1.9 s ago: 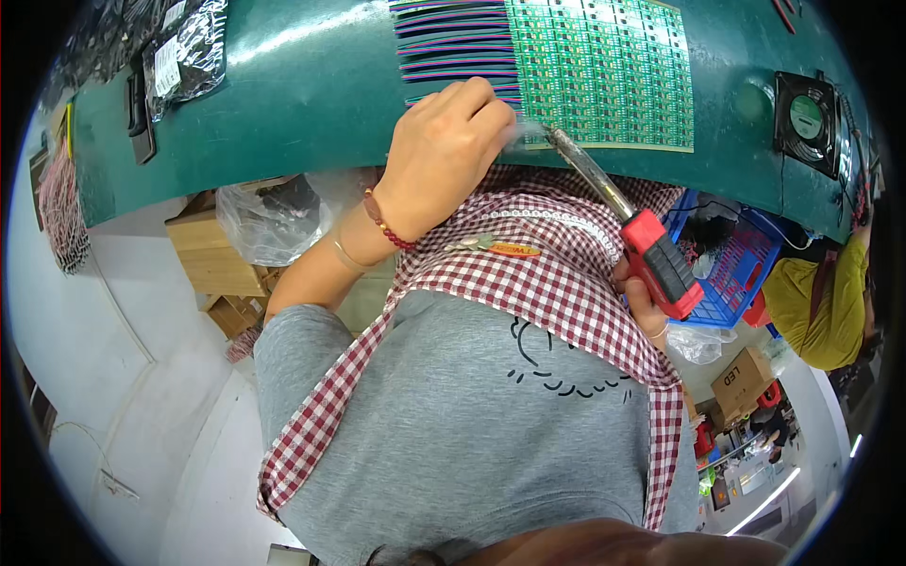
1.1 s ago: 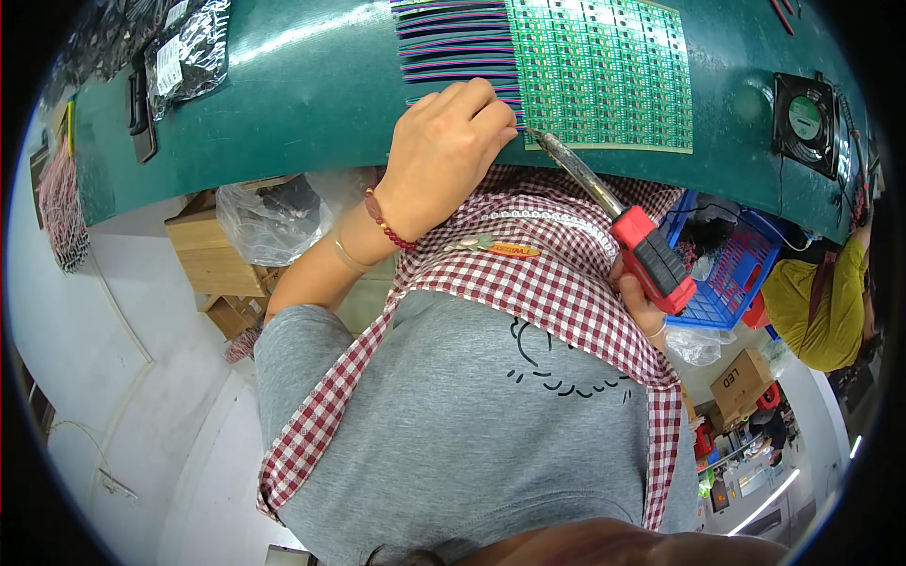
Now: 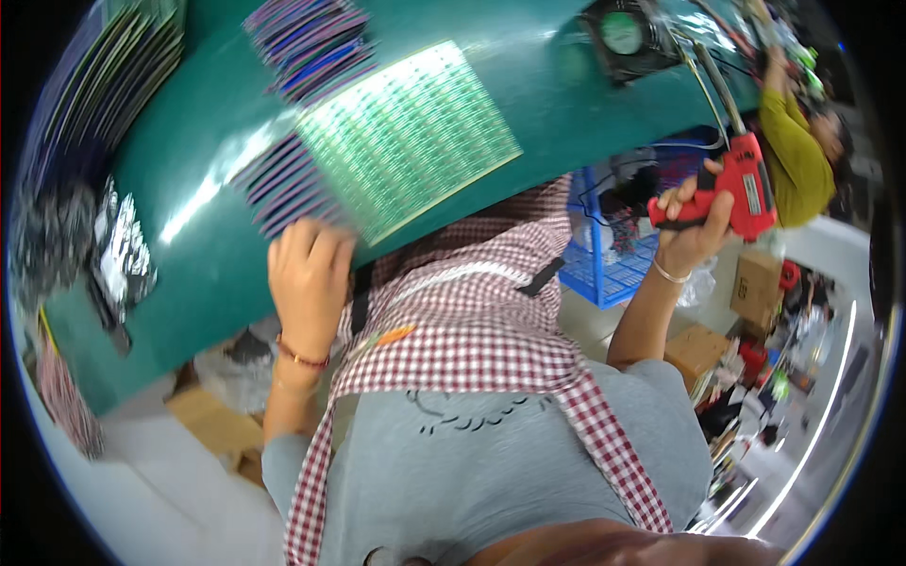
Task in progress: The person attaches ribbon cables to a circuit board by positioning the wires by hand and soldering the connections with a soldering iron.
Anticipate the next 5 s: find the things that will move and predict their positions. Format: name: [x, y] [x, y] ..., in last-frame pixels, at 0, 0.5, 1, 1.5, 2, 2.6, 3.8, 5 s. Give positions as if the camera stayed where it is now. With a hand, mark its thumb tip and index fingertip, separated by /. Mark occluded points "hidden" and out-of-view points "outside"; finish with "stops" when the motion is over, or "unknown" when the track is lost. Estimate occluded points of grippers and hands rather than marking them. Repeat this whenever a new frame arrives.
red soldering gun: [739, 177] [735, 107] [747, 169] [624, 190] [527, 235] [516, 244] [529, 249] [541, 244]
multicolored ribbon cable: hidden hidden [323, 68] [310, 180] [362, 242] stops
left hand: [347, 243]/[342, 240] [320, 188]/[317, 181] [345, 80]/[339, 75] [309, 179]/[311, 175] [360, 245]/[355, 246] stops
right hand: [731, 198]/[710, 161] [721, 103]/[714, 99] [733, 173]/[720, 153] [613, 239]/[587, 189] [529, 284]/[518, 265] [516, 285]/[515, 273] [527, 290]/[521, 275] [535, 294]/[531, 270]

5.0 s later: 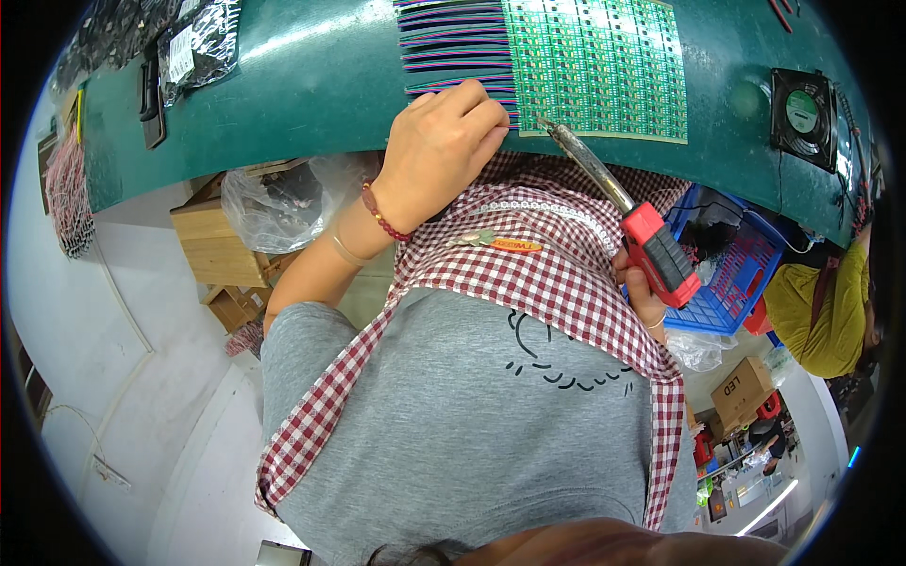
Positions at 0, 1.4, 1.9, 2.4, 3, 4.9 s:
red soldering gun: [646, 232] [633, 217] [650, 217] [701, 198] [775, 156] [768, 154]
multicolored ribbon cable: [510, 127] [508, 122] [469, 132] stops
small bunch of ribbon cables: hidden hidden hidden hidden outside [490, 50]
left hand: [499, 127]/[494, 125] [504, 114]/[501, 108] [503, 113]/[500, 108] [499, 114]/[499, 108] outside [494, 32]/[501, 21]
right hand: [619, 273]/[620, 250] [609, 253]/[612, 237] [622, 258]/[619, 240] [678, 237]/[662, 197] [764, 195]/[738, 147] [756, 192]/[730, 148]

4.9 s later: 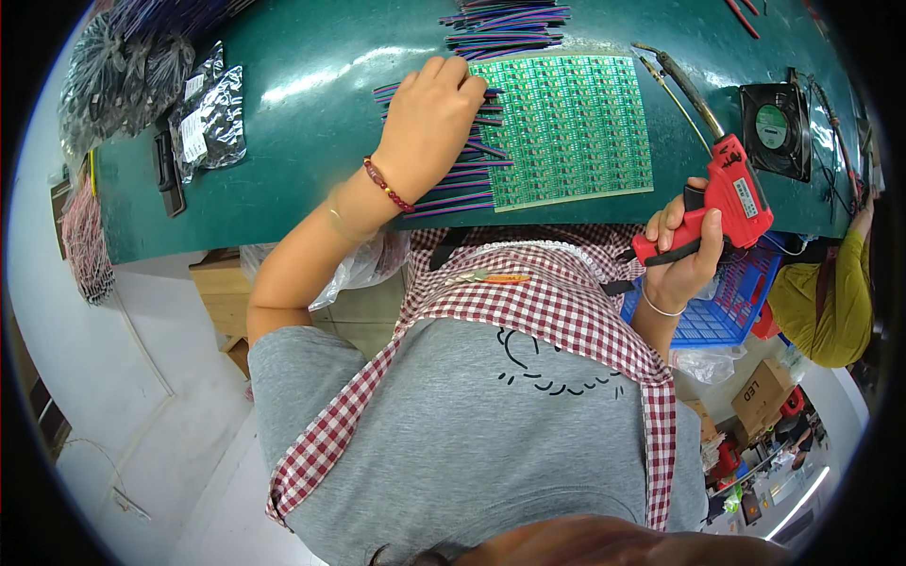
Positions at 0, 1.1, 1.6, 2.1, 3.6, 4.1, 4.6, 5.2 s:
red soldering gun: [731, 173] [704, 135] [703, 136] [720, 146] [763, 183] [812, 251] [842, 318] [626, 172]
green circuit board panel: [565, 129] [567, 129] [567, 129] [571, 137] [571, 158] stops
small bunch of ribbon cables: [467, 125] [476, 150] [469, 185] stops
multicolored ribbon cable: hidden [501, 140] [498, 83] [497, 98] stops
left hand: [472, 101]/[477, 91] [488, 153]/[495, 145] [487, 89]/[491, 79] [486, 100]/[488, 89] [484, 97]/[483, 91] [487, 104]/[484, 99] stops
right hand: [721, 212]/[693, 174] [692, 166]/[670, 139] [690, 166]/[671, 141] [713, 180]/[688, 151] [754, 229]/[731, 195] unknown

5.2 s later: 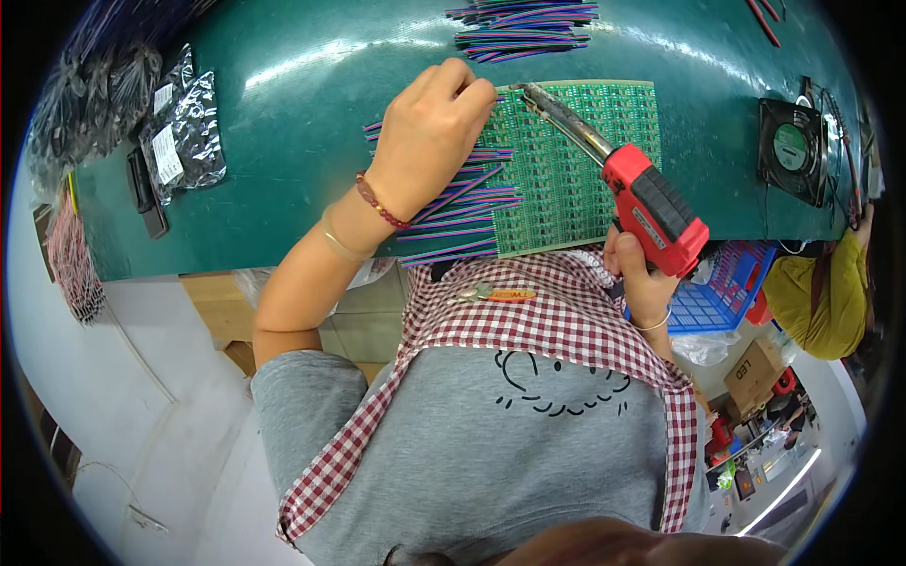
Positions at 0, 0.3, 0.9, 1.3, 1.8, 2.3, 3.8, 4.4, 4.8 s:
red soldering gun: [634, 181] [625, 184] [632, 190] [639, 192] [660, 192] [633, 195] [814, 286] [826, 249] [829, 295]
multicolored ribbon cable: [495, 95] [498, 95] [497, 96] [497, 96] [498, 95] [498, 97] [495, 96] [476, 93] [481, 87]
right hand: [617, 234]/[620, 210] [599, 238]/[607, 225] [601, 246]/[604, 228] [605, 247]/[607, 235] [632, 248]/[625, 209] [612, 245]/[608, 239] [797, 311]/[790, 259] [816, 230]/[808, 225] [817, 276]/[818, 258]

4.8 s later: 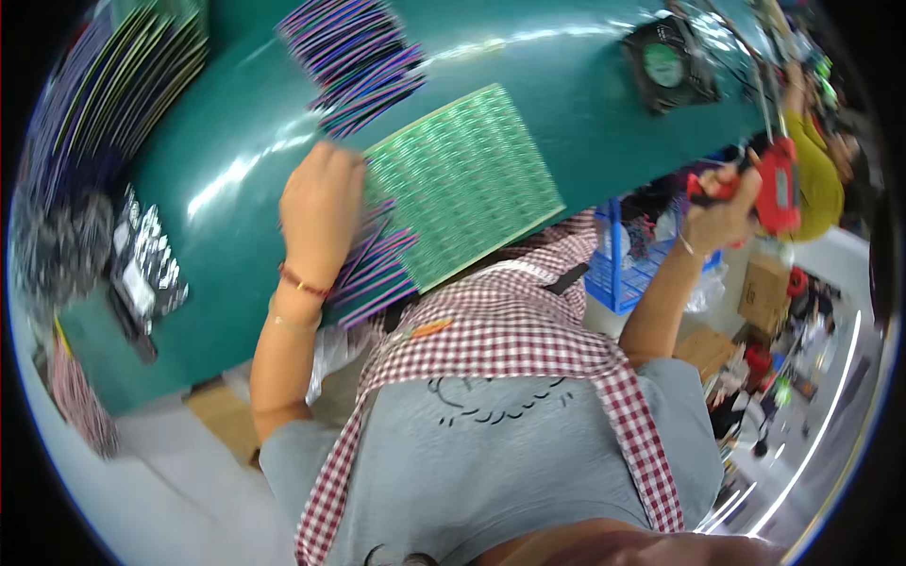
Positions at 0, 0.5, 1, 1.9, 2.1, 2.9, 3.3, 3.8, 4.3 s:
red soldering gun: [773, 177] [522, 183] [519, 193] [517, 196] [533, 190] [531, 187] [535, 183] [557, 181] [531, 186]
multicolored ribbon cable: [361, 157] [366, 157] [369, 158] [370, 158] [370, 159] [371, 157] [370, 156] [335, 176] hidden
multicolored ribbon cable: hidden hidden hidden hidden hidden hidden [379, 205] [387, 207] [371, 168]
left hand: [357, 168]/[352, 167] [365, 163]/[359, 160] [366, 164]/[360, 161] [367, 164]/[359, 163] [368, 164]/[360, 163] [368, 165]/[361, 166] [365, 164]/[361, 161] [379, 216]/[371, 210] [373, 170]/[362, 166]
right hand: [750, 167]/[744, 151] [518, 235]/[516, 213] [507, 248]/[512, 239] [512, 250]/[510, 234] [518, 248]/[516, 233] [522, 240]/[518, 209] [525, 237]/[519, 204] [544, 234]/[537, 200] [528, 235]/[522, 207]

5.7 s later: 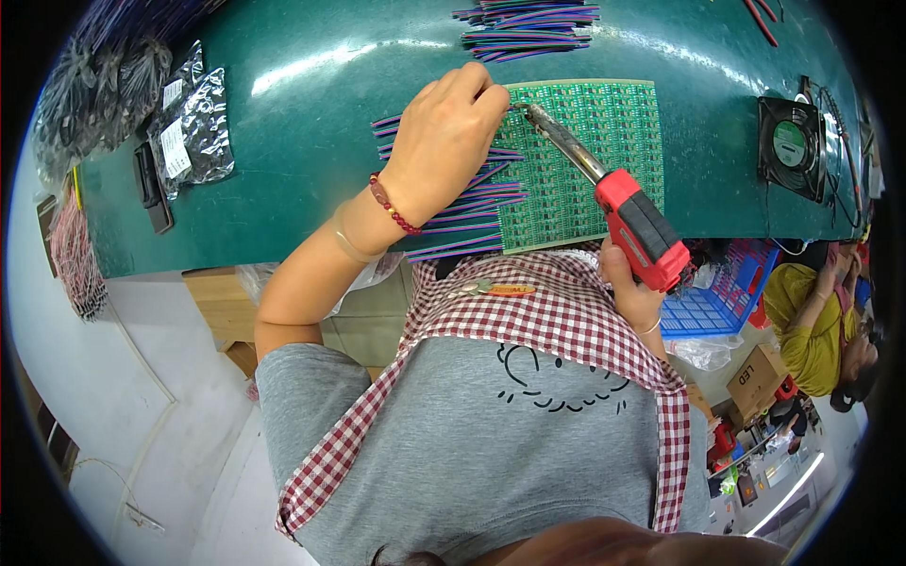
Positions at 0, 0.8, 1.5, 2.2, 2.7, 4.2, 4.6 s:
red soldering gun: [624, 204] [633, 209] [623, 208] [626, 207] [648, 211] [656, 206] [663, 212]
right hand: [596, 251]/[601, 239] [603, 255]/[608, 240] [594, 258]/[601, 243] [598, 256]/[603, 240] [619, 255]/[619, 239] [627, 252]/[632, 211] [635, 259]/[639, 218]

